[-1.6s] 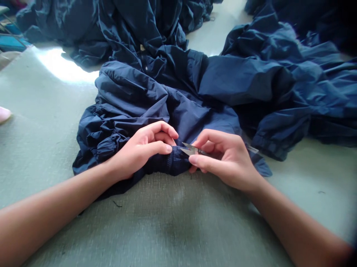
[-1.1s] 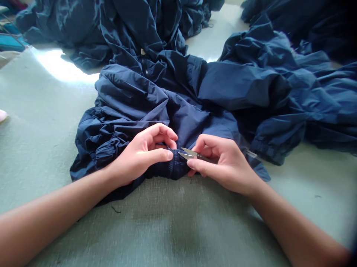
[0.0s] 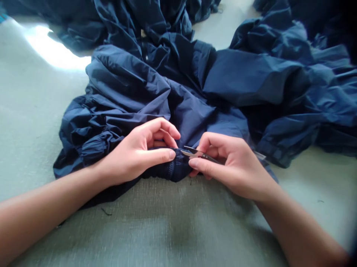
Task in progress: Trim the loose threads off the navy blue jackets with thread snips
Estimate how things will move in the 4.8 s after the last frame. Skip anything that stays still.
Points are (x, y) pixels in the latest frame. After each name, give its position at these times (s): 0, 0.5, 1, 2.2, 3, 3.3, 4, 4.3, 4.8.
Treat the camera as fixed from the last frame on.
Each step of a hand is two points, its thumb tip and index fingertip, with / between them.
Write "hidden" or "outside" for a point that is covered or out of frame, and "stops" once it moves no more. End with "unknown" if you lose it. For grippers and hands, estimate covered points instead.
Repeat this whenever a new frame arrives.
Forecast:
right hand: (185, 167)/(201, 163) (186, 167)/(201, 164) (185, 166)/(200, 165) (193, 159)/(199, 168) (191, 160)/(193, 173) (190, 160)/(193, 174) (193, 159)/(196, 170) (195, 162)/(194, 175) (192, 160)/(191, 173)

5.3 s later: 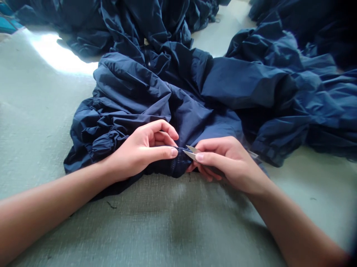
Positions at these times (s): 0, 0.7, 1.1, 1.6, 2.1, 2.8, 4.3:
metal thread snips: (199, 154) (197, 154) (202, 154) (202, 154) (199, 159) (199, 160) (213, 141)
left hand: (181, 155)/(175, 140) (184, 153)/(181, 139) (185, 156)/(181, 143) (184, 154)/(179, 141) (185, 155)/(180, 138) (183, 154)/(179, 140) (175, 154)/(176, 154)
right hand: (193, 156)/(193, 169) (181, 161)/(188, 158) (187, 155)/(199, 166) (190, 156)/(194, 165) (180, 161)/(197, 171) (184, 163)/(195, 171) (194, 146)/(195, 153)

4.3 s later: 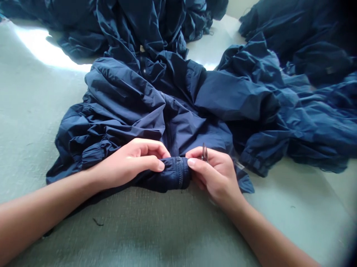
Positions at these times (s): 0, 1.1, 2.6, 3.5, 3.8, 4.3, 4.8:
metal thread snips: (205, 154) (212, 155) (224, 164) (207, 178) (206, 181) (209, 160) (187, 173)
left hand: (168, 167)/(169, 167) (172, 179)/(176, 173) (173, 165)/(162, 176) (177, 177)/(177, 169) (177, 170)/(167, 170) (175, 166)/(162, 169) (169, 160)/(158, 162)
right hand: (186, 158)/(187, 165) (190, 159)/(199, 156) (192, 155)/(189, 158) (183, 169)/(179, 177) (179, 174)/(182, 173) (200, 163)/(200, 178) (173, 177)/(174, 177)

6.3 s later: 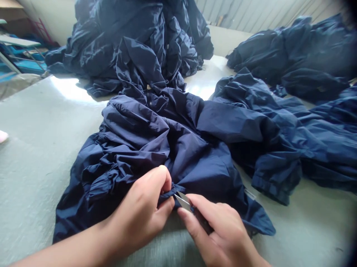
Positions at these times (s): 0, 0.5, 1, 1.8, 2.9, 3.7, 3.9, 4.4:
metal thread snips: (192, 209) (192, 208) (192, 211) (190, 211) (219, 194) (264, 188) (227, 188) (221, 196)
left hand: (165, 195)/(165, 197) (165, 193)/(165, 197) (165, 193)/(166, 196) (166, 195)/(166, 198) (181, 216)/(180, 202) (175, 211)/(175, 208) (171, 207)/(175, 205) (171, 195)/(174, 192)
right hand: (183, 210)/(181, 215) (182, 211)/(179, 219) (181, 212)/(181, 222) (180, 211)/(181, 223) (188, 195)/(215, 211) (218, 175)/(241, 207) (198, 181)/(219, 208) (190, 205)/(222, 213)

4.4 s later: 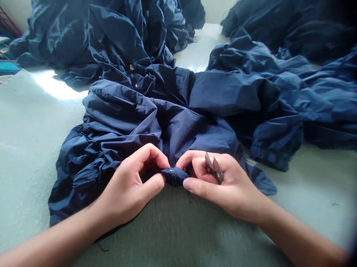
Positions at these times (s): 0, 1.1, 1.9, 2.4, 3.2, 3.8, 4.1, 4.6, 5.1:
metal thread snips: (215, 170) (229, 167) (193, 173) (186, 177) (185, 179) (185, 174) stops
left hand: (164, 176)/(165, 173) (174, 181)/(169, 182) (168, 176)/(167, 175) (168, 178)/(167, 176) (168, 179)/(168, 177) (170, 176)/(169, 176) (171, 174)/(171, 175) (170, 175)/(171, 176) (170, 177)/(171, 177)
right hand: (182, 183)/(216, 187) (211, 152)/(219, 175) (183, 178)/(187, 202) (178, 182)/(184, 209) (181, 189)/(188, 212) (177, 178)/(182, 202) (178, 176)/(184, 202) (178, 179)/(185, 203) (178, 182)/(187, 204)

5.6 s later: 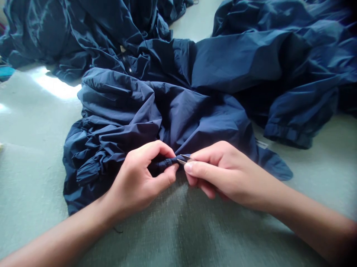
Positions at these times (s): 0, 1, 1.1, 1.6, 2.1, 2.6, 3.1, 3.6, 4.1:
metal thread snips: (190, 162) (208, 140) (208, 156) hidden hidden hidden hidden hidden hidden
navy blue jacket: (166, 105) (174, 114) (169, 138) (115, 180) hidden (219, 169) hidden hidden (178, 179)
left hand: (174, 164)/(175, 163) (140, 217)/(135, 180) (105, 221)/(100, 181) (20, 256)/(33, 226) unknown
right hand: (184, 168)/(196, 192) (184, 150)/(210, 160) (186, 159)/(217, 165) unknown

